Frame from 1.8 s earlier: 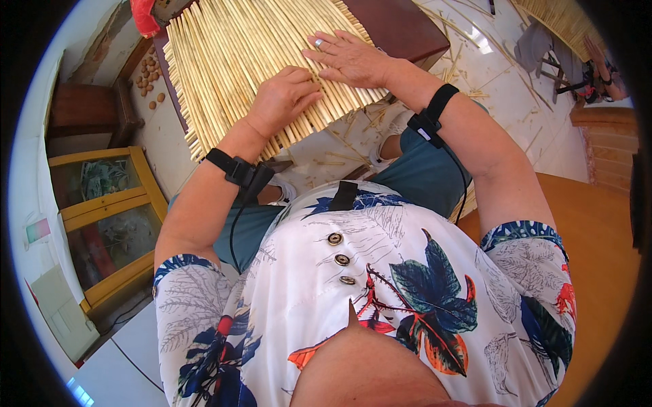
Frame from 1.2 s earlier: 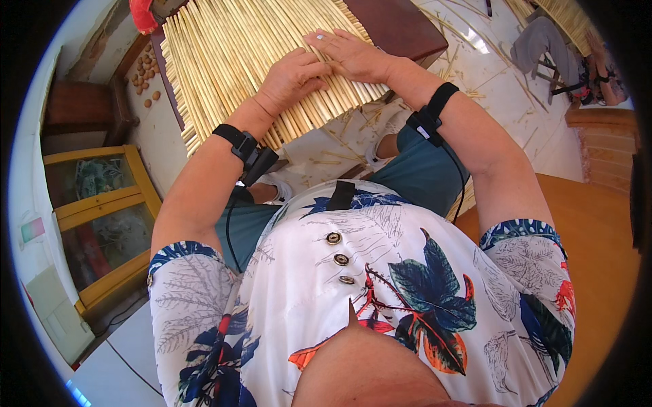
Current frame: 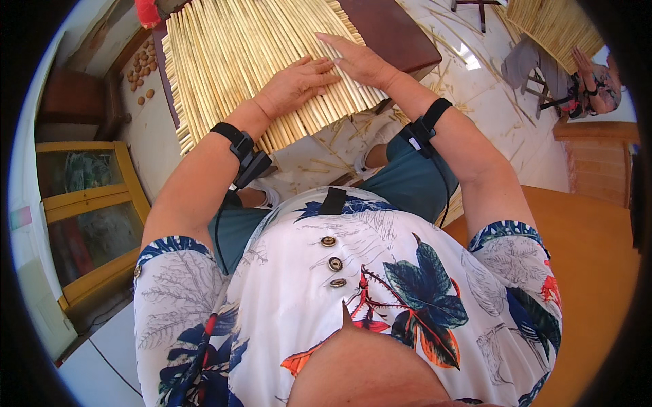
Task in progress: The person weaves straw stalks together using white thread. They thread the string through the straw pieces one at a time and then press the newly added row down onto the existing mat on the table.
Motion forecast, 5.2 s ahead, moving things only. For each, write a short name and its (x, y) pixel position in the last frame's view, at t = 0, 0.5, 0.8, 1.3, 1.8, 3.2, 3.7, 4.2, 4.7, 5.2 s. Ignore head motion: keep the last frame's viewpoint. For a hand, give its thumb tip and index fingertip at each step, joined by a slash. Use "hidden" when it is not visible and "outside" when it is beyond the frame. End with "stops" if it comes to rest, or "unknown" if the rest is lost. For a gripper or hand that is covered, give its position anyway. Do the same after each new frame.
white thread with needle: hidden hidden (380, 67) (382, 66) (380, 70) hidden hidden (408, 74) (349, 95) (344, 97)
right hand: (330, 59)/(316, 36) (349, 94)/(349, 86) (339, 100)/(341, 96) stops

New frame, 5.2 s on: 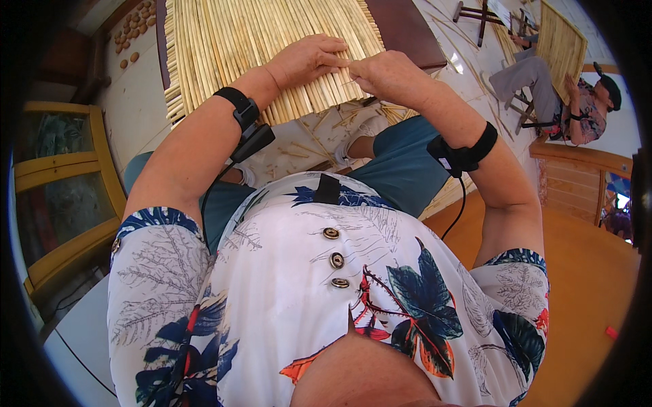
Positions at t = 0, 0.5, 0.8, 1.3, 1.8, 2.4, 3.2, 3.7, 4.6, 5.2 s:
right hand: (358, 79)/(361, 74) (357, 77)/(352, 68) (359, 73)/(346, 66) (362, 77)/(355, 70) (362, 73)/(327, 58) (355, 81)/(356, 80) (355, 79)/(355, 78) (354, 79)/(348, 71) (346, 85)/(345, 80) (341, 87)/(338, 81)

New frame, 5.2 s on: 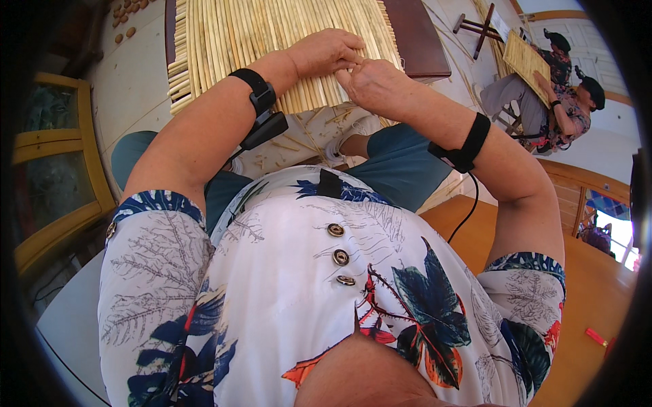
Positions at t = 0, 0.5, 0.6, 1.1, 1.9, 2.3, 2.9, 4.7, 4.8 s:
white thread with needle: hidden hidden hidden hidden (396, 77) (426, 62) (347, 44) (341, 43) (341, 43)
right hand: (353, 84)/(351, 77) (356, 87)/(354, 80) (357, 88)/(355, 81) (353, 90)/(352, 84) (427, 87)/(421, 74) (509, 48)/(511, 43) (430, 96)/(427, 93) (339, 94)/(341, 84) (338, 94)/(341, 84)

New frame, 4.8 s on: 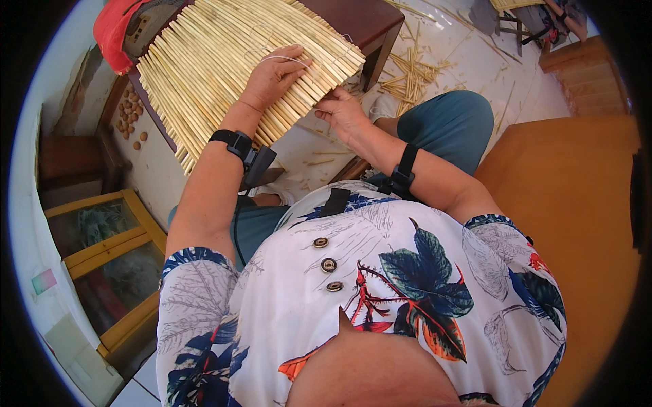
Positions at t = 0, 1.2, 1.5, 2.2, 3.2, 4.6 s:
white thread with needle: (290, 58) (289, 60) (289, 61) (282, 67) (284, 64) (377, 80)
right hand: (317, 99)/(316, 90) (316, 96)/(315, 87) (316, 95)/(313, 85) (316, 100)/(310, 92) (314, 99)/(312, 83) (415, 54)/(417, 55)

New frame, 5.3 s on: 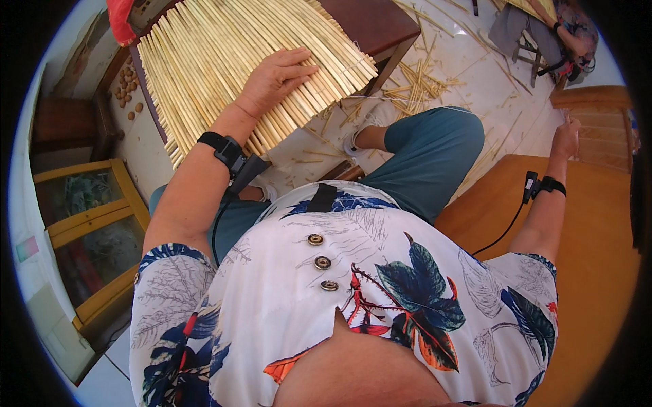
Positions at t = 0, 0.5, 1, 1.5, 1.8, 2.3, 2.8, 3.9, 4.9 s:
white thread with needle: (438, 105) (436, 105) (438, 99) (390, 95) (342, 97) (333, 107) (332, 109) (332, 119) (328, 122)
right hand: (568, 119)/(572, 122) (569, 114)/(572, 119) (574, 117)/(576, 118) (472, 87)/(468, 86) (342, 100)/(337, 94) (334, 99)/(331, 102) (327, 114)/(325, 112) (328, 96)/(320, 95) (323, 105)/(317, 94)

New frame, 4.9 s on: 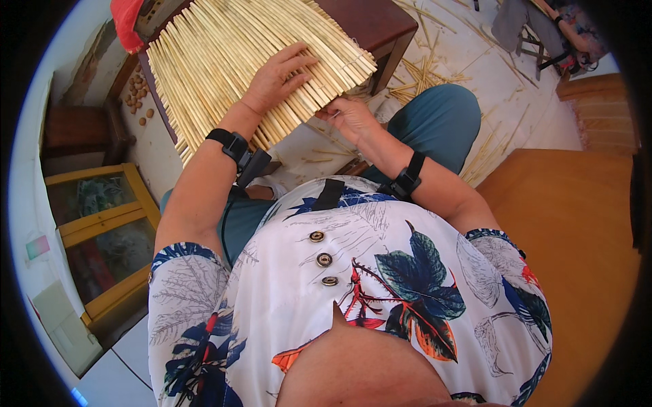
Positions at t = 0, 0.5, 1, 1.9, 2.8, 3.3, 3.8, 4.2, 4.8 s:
white thread with needle: (332, 118) (334, 119) (332, 117) (332, 119) (356, 94) (325, 120) (315, 124) hidden hidden
left hand: (306, 75)/(316, 60) (311, 76)/(311, 65) (311, 75)/(311, 65) (308, 75)/(308, 65) (308, 75)/(310, 66) (309, 74)/(311, 64) (311, 74)/(313, 65) (305, 68)/(312, 62) (288, 50)/(302, 44)
right hand: (326, 102)/(320, 91) (338, 99)/(339, 99) (339, 101)/(343, 101) (324, 96)/(322, 92) (379, 80)/(375, 83) (331, 115)/(336, 105) (324, 128)/(322, 118) stops

